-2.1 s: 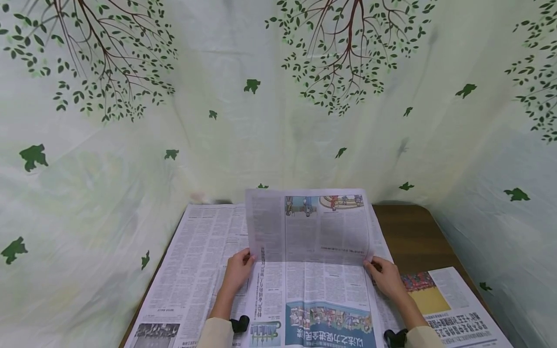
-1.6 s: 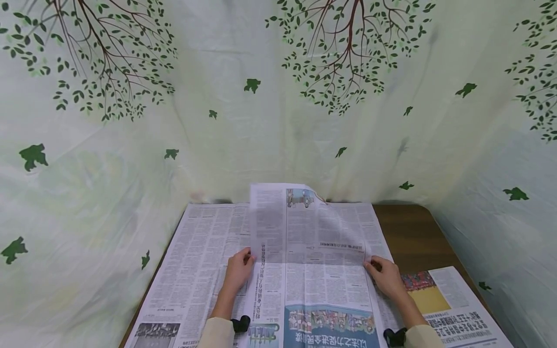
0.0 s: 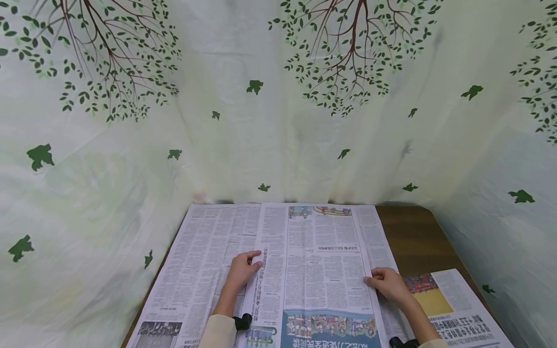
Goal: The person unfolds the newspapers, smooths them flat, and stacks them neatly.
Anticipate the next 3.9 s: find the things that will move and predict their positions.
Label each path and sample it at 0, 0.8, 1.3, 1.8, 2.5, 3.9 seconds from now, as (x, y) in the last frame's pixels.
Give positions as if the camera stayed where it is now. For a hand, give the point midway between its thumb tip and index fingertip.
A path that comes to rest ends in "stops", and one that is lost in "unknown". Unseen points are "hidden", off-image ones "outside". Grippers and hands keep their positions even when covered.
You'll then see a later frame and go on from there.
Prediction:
left hand: (254, 256) (271, 260) (294, 269) (307, 274) (327, 277) (347, 280)

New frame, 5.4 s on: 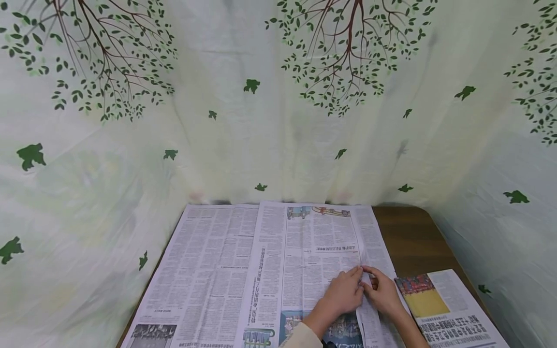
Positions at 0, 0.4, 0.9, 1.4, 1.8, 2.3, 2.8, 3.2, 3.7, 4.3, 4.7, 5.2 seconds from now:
newspaper with blue illustration: (308, 271) (308, 270) (308, 270) (308, 271) (314, 271) (315, 271) (313, 271) (312, 272) (312, 274) (309, 274) (305, 275) (297, 275)
left hand: (354, 276) (350, 276) (341, 269) (325, 264) (307, 260) (288, 259) (271, 260) (264, 265) (253, 269) (241, 270) (229, 269) (215, 273)
right hand: (354, 275) (353, 274) (354, 273) (355, 273) (357, 273) (359, 274) (360, 275) (360, 276) (364, 274) (369, 274) (372, 274) (378, 274)

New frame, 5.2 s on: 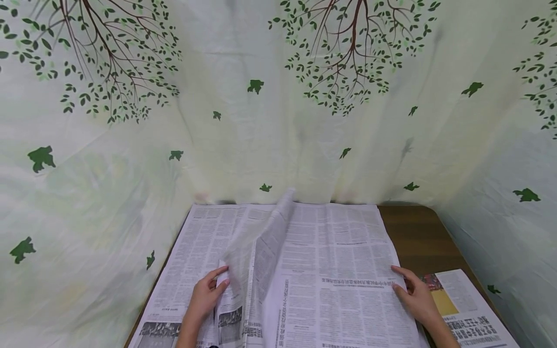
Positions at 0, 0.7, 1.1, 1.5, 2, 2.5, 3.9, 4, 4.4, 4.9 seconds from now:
newspaper with blue illustration: (302, 275) (295, 274) (288, 274) (284, 275) (282, 274) stops
left hand: (221, 273) (196, 280) (179, 285) (169, 294) (152, 305) (148, 309) (146, 308) (145, 307) (146, 307) (153, 308)
right hand: (384, 275) (390, 278) (390, 279) (390, 280) (389, 278) (387, 278) (386, 277) (385, 276) (386, 278) (397, 280)

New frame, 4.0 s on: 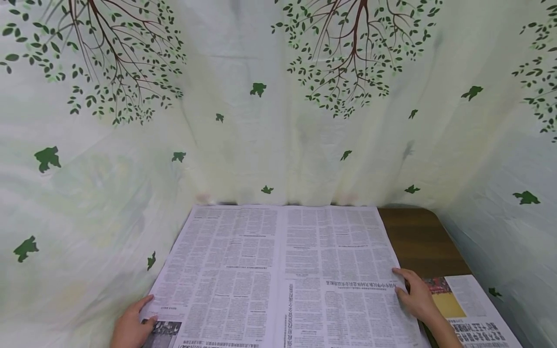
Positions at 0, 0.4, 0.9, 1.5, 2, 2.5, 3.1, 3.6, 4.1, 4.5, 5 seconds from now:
folded newspaper with red and yellow photo: (466, 317) (466, 317) (466, 317) (466, 317) (466, 317) (466, 317) (464, 317) (464, 315) (459, 309) (451, 302) (432, 294)
left hand: (146, 308) (147, 307) (154, 308) (189, 291) (213, 281) (239, 281) (253, 282) (254, 283) unknown
right hand: (386, 278) (387, 280) (398, 282) (410, 292) (412, 301) (418, 315) (420, 319) (421, 313) (420, 292) (415, 282) (397, 267)

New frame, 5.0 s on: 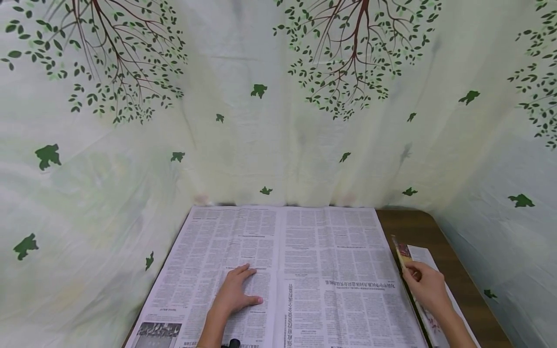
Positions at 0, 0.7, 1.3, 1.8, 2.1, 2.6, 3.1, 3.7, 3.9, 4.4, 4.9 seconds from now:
folded newspaper with red and yellow photo: (430, 295) (402, 286) (384, 284) (371, 283) (365, 281) (360, 282) (361, 283) (362, 284) (361, 284) (359, 283) (350, 282)
right hand: (395, 268) (365, 259) (345, 261) (332, 261) (325, 262) (323, 267) (358, 274) (379, 288) (378, 290) (378, 289) (371, 291)

